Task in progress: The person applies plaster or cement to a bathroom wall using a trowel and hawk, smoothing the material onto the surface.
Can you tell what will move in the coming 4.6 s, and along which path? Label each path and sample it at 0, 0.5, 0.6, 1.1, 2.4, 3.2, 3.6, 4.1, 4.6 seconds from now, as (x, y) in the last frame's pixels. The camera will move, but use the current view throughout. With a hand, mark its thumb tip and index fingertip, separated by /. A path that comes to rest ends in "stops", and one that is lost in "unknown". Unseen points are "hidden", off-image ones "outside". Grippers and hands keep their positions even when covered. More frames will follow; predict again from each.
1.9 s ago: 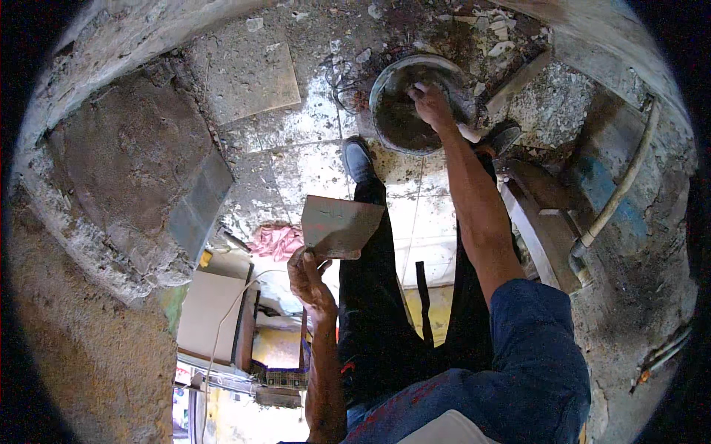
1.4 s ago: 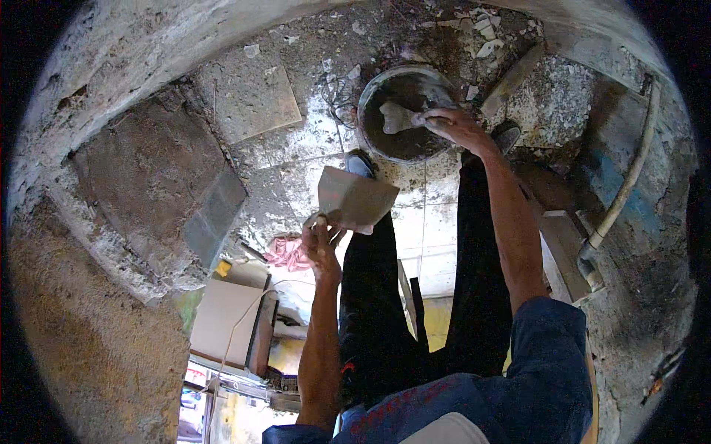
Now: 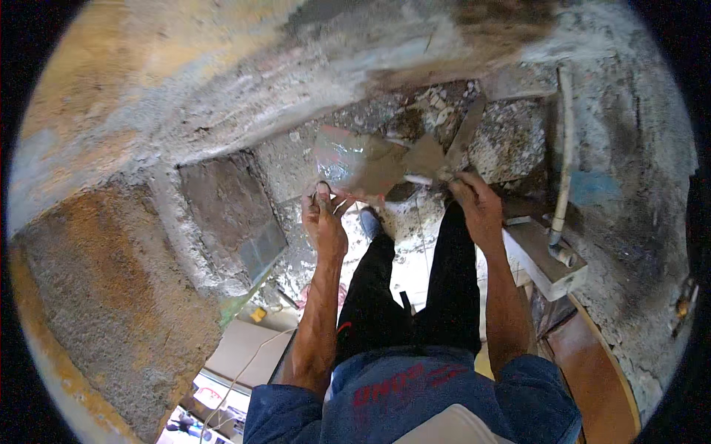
wide plastering scraper (hawk) with red grip: (355, 164) (439, 125) (454, 108) (554, 61) (462, 89) (508, 75) (522, 78) (538, 85) (578, 73)
small putty knife: (429, 159) (479, 129) (498, 115) hidden hidden hidden hidden hidden hidden
left hand: (324, 189)/(327, 190) (385, 165)/(384, 157) (406, 147)/(402, 141) (503, 79)/(490, 77) (408, 123)/(397, 126) (461, 96)/(440, 99) (484, 111)/(459, 107) (512, 114)/(480, 108) (560, 91)/(537, 87)
right hand: (457, 186)/(458, 177) (504, 159)/(502, 148) (528, 148)/(524, 138) unknown

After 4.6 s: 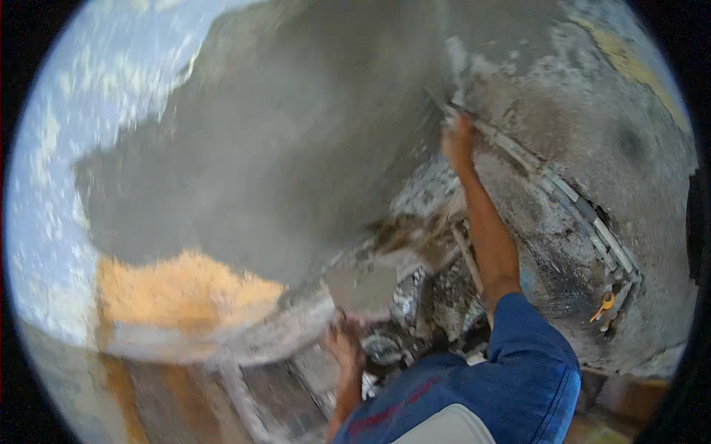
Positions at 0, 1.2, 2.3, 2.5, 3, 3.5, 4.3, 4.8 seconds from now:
wide plastering scraper (hawk) with red grip: (362, 291) (442, 160) (422, 245) (423, 250) (429, 259) (430, 265) (424, 272) (429, 275)
small putty knife: (441, 105) (465, 86) outside (463, 6) (521, 8) outside outside (500, 3)
left hand: (342, 314)/(342, 314) (415, 186)/(413, 178) (394, 266)/(396, 265) (396, 271)/(397, 271) (401, 277)/(400, 274) (400, 282)/(400, 274) (396, 285)/(398, 280) (401, 290)/(401, 283)
right hand: (450, 122)/(456, 106) (486, 113)/(485, 97) outside (483, 9)/outside (550, 19)/(555, 10) outside (549, 3)/outside (519, 8)/(529, 2)

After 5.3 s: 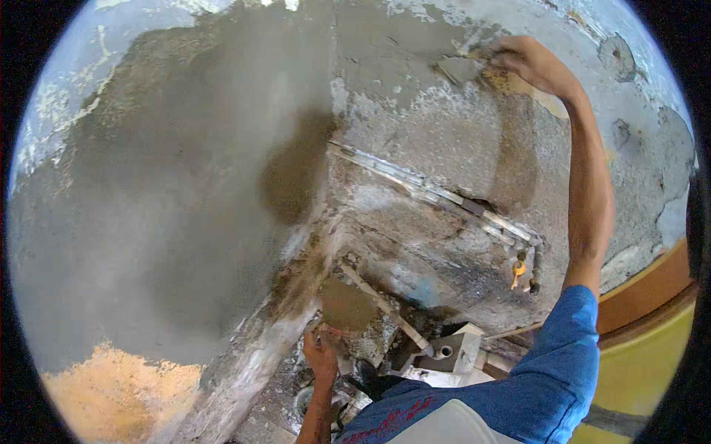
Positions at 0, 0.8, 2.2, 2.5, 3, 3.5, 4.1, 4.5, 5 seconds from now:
wide plastering scraper (hawk) with red grip: (347, 306) (360, 307) (384, 313) (385, 314) (369, 333) (363, 330) (341, 262) (443, 124) (461, 70)
small putty knife: (462, 68) (472, 57) (431, 320) (425, 308) (416, 288) (401, 293) (389, 296) (442, 276) (466, 291)
left hand: (325, 328)/(323, 324) (335, 329)/(334, 322) (339, 316)/(343, 303) (339, 323)/(342, 310) (326, 333)/(327, 321) (318, 335)/(321, 322) (319, 305)/(319, 301) (413, 100)/(403, 104) (452, 43)/(445, 52)
right hand: (500, 58)/(493, 49) (528, 86)/(503, 60) (420, 305)/(406, 297) (418, 318)/(411, 304) (434, 309)/(419, 296) (407, 321)/(396, 320) (408, 291)/(401, 285) (447, 298)/(444, 292) (469, 311)/(466, 307)

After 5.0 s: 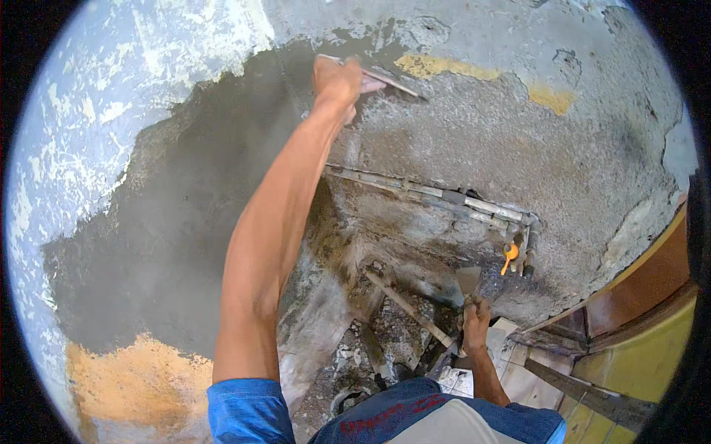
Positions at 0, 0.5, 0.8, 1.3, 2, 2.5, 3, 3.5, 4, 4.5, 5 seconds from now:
wide plastering scraper (hawk) with red grip: (378, 77) (389, 12) (301, 52) (293, 333) (320, 356) outside outside outside outside outside (356, 442)
small putty knife: (469, 284) (484, 292) (459, 242) (385, 79) (392, 339) (374, 417) (365, 421) stops
left hand: (357, 58)/(359, 67) outside (227, 66)/(246, 66) (268, 352)/(264, 351) (304, 375)/(302, 368) outside outside outside outside outside outside
right hand: (471, 304)/(468, 300) (487, 311)/(484, 309) (466, 264)/(468, 254) (439, 97)/(416, 70) (409, 352)/(405, 340) (386, 419)/(391, 415) (378, 418)/(379, 412) (377, 397)/(370, 395) (375, 405)/(373, 398) (369, 414)/(369, 405) (381, 412)/(381, 404)

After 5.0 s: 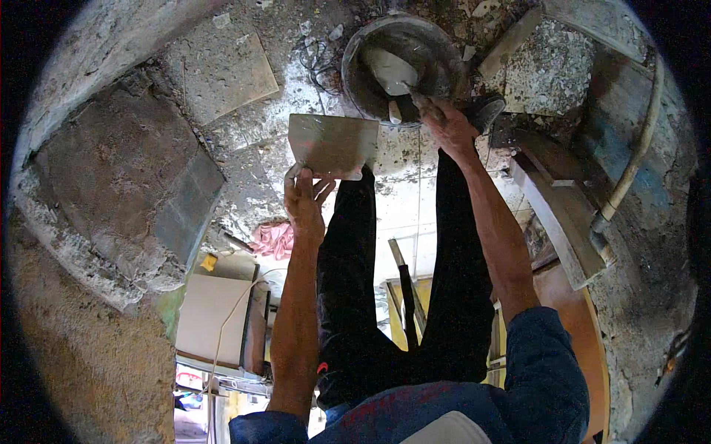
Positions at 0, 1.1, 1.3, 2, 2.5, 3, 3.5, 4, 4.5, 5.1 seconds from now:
wide plastering scraper (hawk) with red grip: (332, 145) (373, 118) (355, 133) (336, 145) (338, 134) (376, 125) (379, 132) (401, 125) (666, 230) hidden
pointed masonry trowel: (393, 73) (434, 82) (427, 70) (389, 92) (389, 75) (424, 127) (427, 100) hidden hidden hidden
left hand: (303, 174)/(302, 167) (327, 126)/(327, 117) (310, 143)/(312, 135) (298, 162)/(301, 151) (300, 148)/(303, 138) (331, 130)/(334, 119) (331, 135)/(335, 122) (357, 159)/(347, 133) (580, 332)/(583, 237) unknown
right hand: (416, 119)/(422, 102) (448, 141)/(455, 118) (430, 115)/(433, 95) (399, 106)/(405, 94) (425, 124)/(429, 105) (453, 175)/(461, 156) (443, 147)/(449, 127) (426, 191)/(431, 161) (585, 317)/(595, 275) unknown

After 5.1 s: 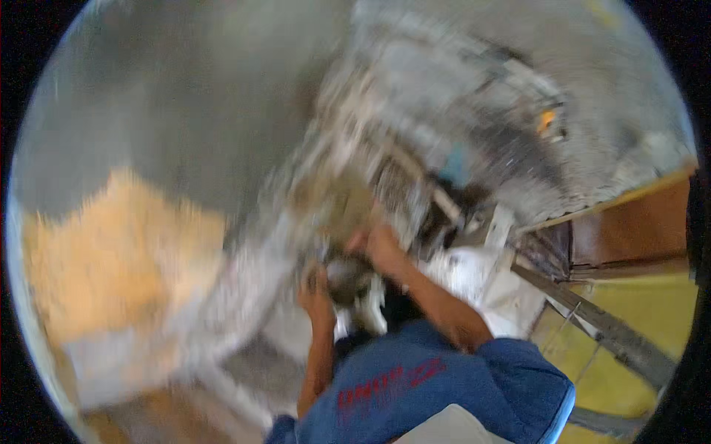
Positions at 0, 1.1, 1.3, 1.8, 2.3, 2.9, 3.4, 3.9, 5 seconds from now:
wide plastering scraper (hawk) with red grip: (349, 208) (521, 70) hidden hidden hidden hidden hidden hidden hidden
left hand: (319, 274)/(314, 267) (140, 266)/(123, 257) (139, 248)/(115, 245) (147, 264)/(122, 265) (156, 248)/(130, 249) (153, 252)/(126, 250) (152, 251)/(127, 253) (154, 246)/(127, 246) (164, 254)/(134, 255)
right hand: (366, 222)/(353, 230) (538, 86)/(529, 86) unknown

